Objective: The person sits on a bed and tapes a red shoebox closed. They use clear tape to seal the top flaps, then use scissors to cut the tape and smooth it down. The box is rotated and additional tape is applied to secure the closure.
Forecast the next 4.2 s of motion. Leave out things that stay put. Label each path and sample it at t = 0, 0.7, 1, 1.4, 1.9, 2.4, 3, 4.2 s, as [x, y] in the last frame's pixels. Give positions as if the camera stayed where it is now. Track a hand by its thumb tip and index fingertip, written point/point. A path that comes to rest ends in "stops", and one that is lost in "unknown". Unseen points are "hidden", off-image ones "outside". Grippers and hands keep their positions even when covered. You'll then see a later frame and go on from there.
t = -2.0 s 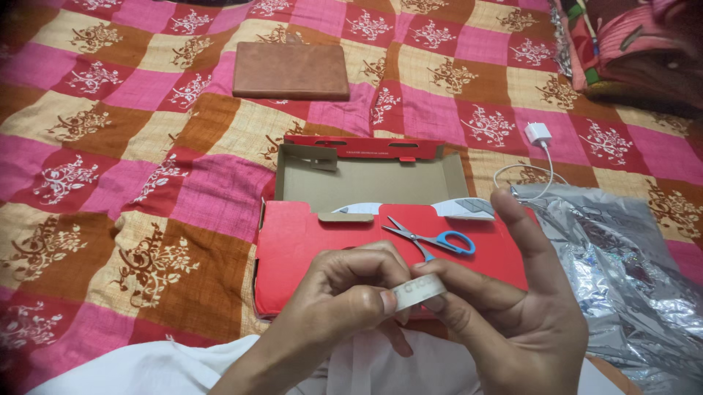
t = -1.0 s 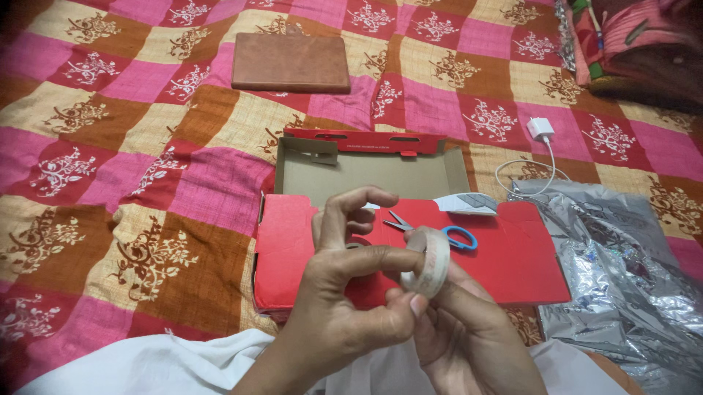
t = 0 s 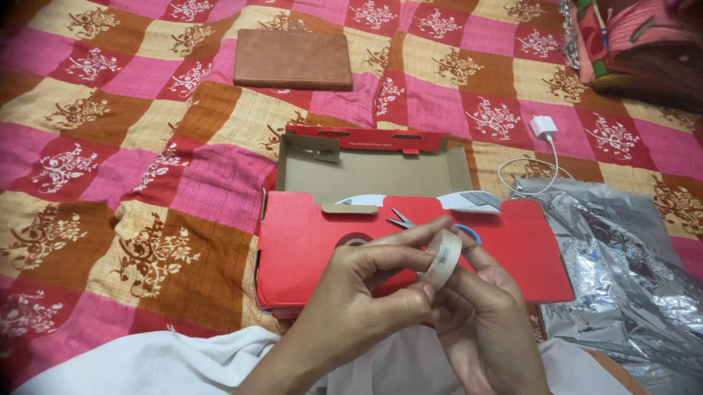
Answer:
clear tape roll: [442, 261] [444, 271] [448, 268] [439, 264] [411, 276] [402, 284] [392, 285] [387, 289]
left hand: [426, 298]/[448, 269] [423, 302]/[450, 282] [434, 300]/[451, 279] [424, 269]/[440, 291] [370, 216]/[373, 280] [376, 228]/[389, 285] [355, 214]/[371, 294] [312, 214]/[372, 300]
right hand: [450, 263]/[438, 233] [457, 274]/[458, 217] [457, 275]/[457, 229] [432, 286]/[438, 231] [453, 280]/[425, 244] [423, 286]/[413, 278] [421, 298]/[410, 293] [420, 310]/[397, 292]

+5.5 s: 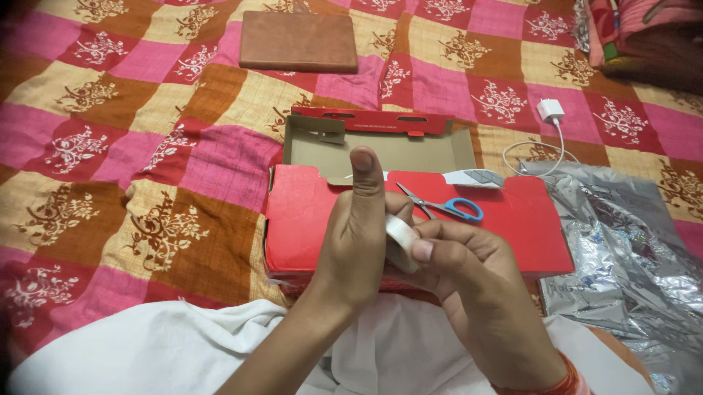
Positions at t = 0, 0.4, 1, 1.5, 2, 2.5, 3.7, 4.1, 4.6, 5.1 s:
clear tape roll: [400, 242] [406, 254] [473, 298] [484, 389] [484, 376] [478, 335] [487, 342] [454, 302] [437, 289] [466, 219]
red tape roll: hidden hidden hidden hidden hidden hidden [344, 316] [344, 316] [352, 256] [357, 226]
left hand: [351, 159]/[383, 250] [358, 172]/[388, 255] [467, 291]/[462, 267] [472, 362]/[468, 347] [479, 333]/[491, 321] [450, 285]/[481, 283] [463, 346]/[511, 309] [420, 270]/[451, 264] [396, 272]/[430, 238] [365, 250]/[371, 195]
right hand: [423, 241]/[406, 248] [433, 252]/[414, 258] [511, 279]/[473, 271] outside/[495, 339] [522, 389]/[481, 292] [529, 344]/[500, 266] [522, 319]/[485, 262] [487, 335]/[467, 271] [459, 332]/[463, 248] [469, 241]/[479, 194]

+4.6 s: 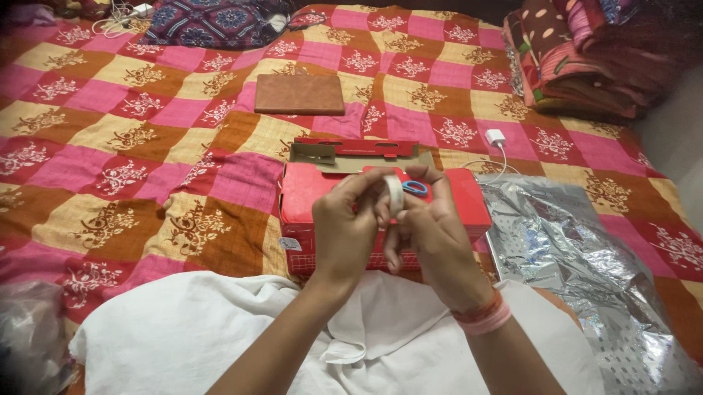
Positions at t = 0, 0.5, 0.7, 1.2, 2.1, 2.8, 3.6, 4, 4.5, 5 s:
clear tape roll: [393, 196] [420, 182] [423, 185] [418, 183] [406, 179] stops
red tape roll: [344, 193] [347, 191] [352, 179] [370, 178] [376, 187] [384, 198] [386, 205] [388, 208] [387, 205] [393, 202]
left hand: [371, 199]/[389, 173] [354, 205]/[355, 167] [362, 190]/[362, 163] [373, 198]/[368, 153] [378, 212]/[380, 158] [367, 207]/[385, 177] [375, 216]/[384, 188] [378, 219]/[384, 189] [374, 213]/[387, 191] [375, 209]/[388, 185]
right hand: [405, 212]/[405, 172] [425, 199]/[427, 165] [426, 198]/[434, 165] [391, 179]/[384, 158] [398, 193]/[382, 155] [403, 200]/[388, 162] [408, 209]/[392, 160] [407, 213]/[388, 164] [405, 207]/[386, 163] [407, 216]/[393, 162]

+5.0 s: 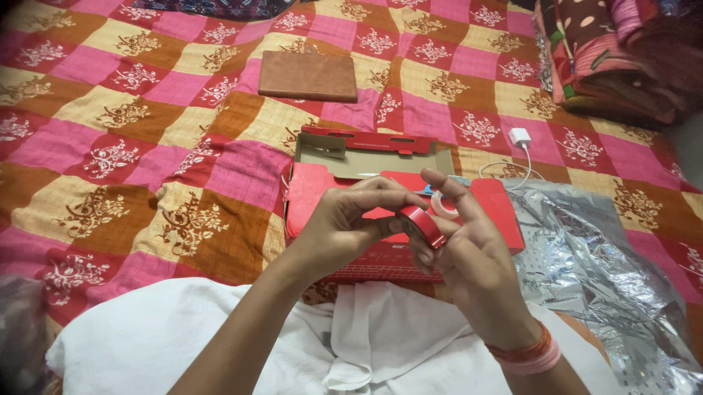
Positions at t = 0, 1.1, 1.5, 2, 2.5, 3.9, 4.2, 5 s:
clear tape roll: [444, 204] hidden hidden hidden [443, 201] [504, 254] stops
red tape roll: [422, 227] [427, 190] [425, 192] [431, 180] hidden [438, 189] [456, 198] [440, 187]
blue-handled scissors: [424, 191] [424, 191] [424, 191] [424, 191] [424, 191] [441, 207] [540, 210] hidden
left hand: [399, 231]/[417, 206] [415, 157]/[415, 154] [427, 181]/[432, 172] [413, 155]/[406, 153] [414, 131]/[410, 134] [446, 140]/[434, 140] [470, 147]/[461, 145] [420, 127]/[419, 123]
right hand: [441, 249]/[424, 177] [441, 207]/[459, 143] [438, 208]/[460, 145] [437, 202]/[459, 137] [431, 209]/[477, 145] [435, 207]/[450, 154] [537, 208]/[572, 183] [439, 170]/[442, 134]

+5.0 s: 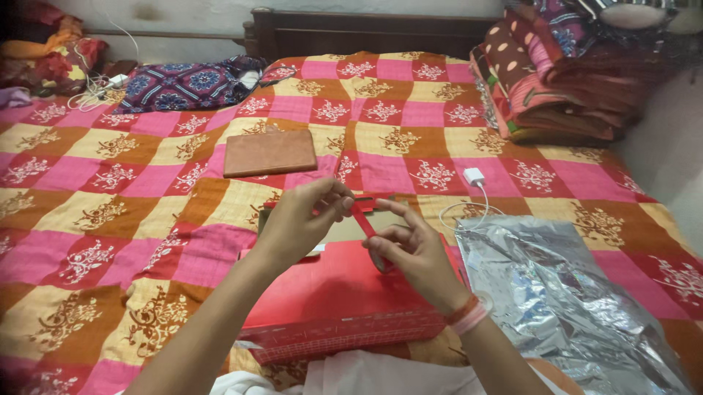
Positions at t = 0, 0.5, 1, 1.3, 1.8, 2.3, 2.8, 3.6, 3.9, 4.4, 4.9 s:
red tape roll: [380, 256] [388, 220] [400, 210] [429, 206] [473, 245] hidden hidden hidden hidden hidden hidden
red Puma shoebox: [345, 283] [352, 286] [340, 288] [349, 271] [351, 287] [341, 280] [342, 282] [348, 285] [344, 285] [339, 287] [349, 298]
left hand: [349, 203]/[350, 197] [315, 220]/[322, 195] [297, 209]/[297, 199] [289, 223]/[294, 215] [327, 281]/[304, 235] [317, 265]/[298, 230] [319, 265]/[299, 231] [316, 259]/[305, 226] [398, 263]/[388, 228] [388, 253]/[395, 234] [412, 284]/[408, 231]
right hand: [375, 240]/[377, 202] [386, 203]/[398, 174] [404, 193]/[424, 166] [438, 186]/[464, 160] [474, 224]/[484, 199] [460, 270]/[461, 252] [457, 274]/[462, 257] [453, 230]/[465, 197] [452, 237]/[467, 212] [453, 249]/[471, 228] [416, 265]/[435, 216]

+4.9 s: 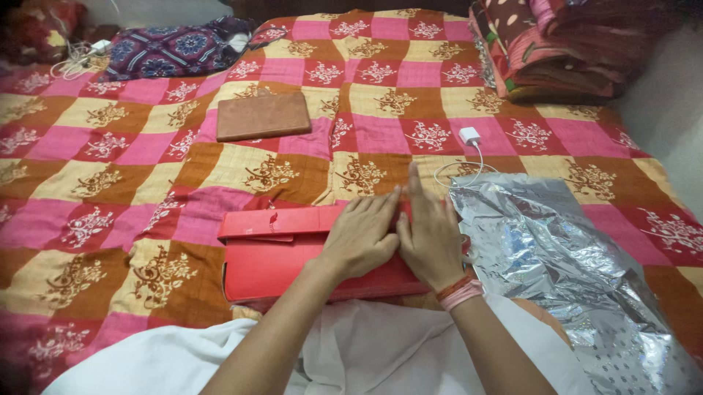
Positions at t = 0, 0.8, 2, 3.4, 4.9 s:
red Puma shoebox: [335, 252] [333, 250] [341, 254] [323, 248] [322, 231]
left hand: [395, 235]/[392, 185] [295, 289]/[281, 202] [354, 287]/[368, 207] [299, 276]/[223, 182] [283, 250]/[238, 163]
right hand: [399, 217]/[417, 167] [322, 267]/[344, 191] [383, 290]/[374, 202] [281, 253]/[281, 142] [472, 208]/[488, 180]

